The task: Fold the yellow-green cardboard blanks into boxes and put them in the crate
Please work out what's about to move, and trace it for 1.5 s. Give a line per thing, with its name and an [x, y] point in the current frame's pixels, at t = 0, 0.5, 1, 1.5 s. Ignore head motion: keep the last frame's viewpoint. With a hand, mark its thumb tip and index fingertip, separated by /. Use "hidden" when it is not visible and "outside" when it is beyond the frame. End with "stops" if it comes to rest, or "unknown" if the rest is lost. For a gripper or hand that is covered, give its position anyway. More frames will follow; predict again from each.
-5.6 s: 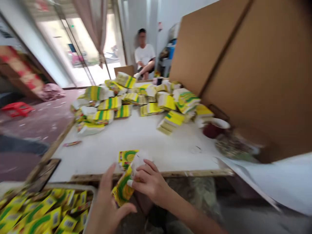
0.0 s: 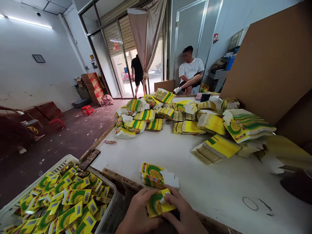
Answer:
yellow-green cardboard box: [160, 203] [148, 197] hidden hidden
left hand: [159, 221]/[163, 194] [144, 208]/[145, 186] unknown
right hand: [166, 212]/[163, 206] [164, 202]/[163, 180] [160, 182]/[157, 174] [161, 182]/[157, 176]

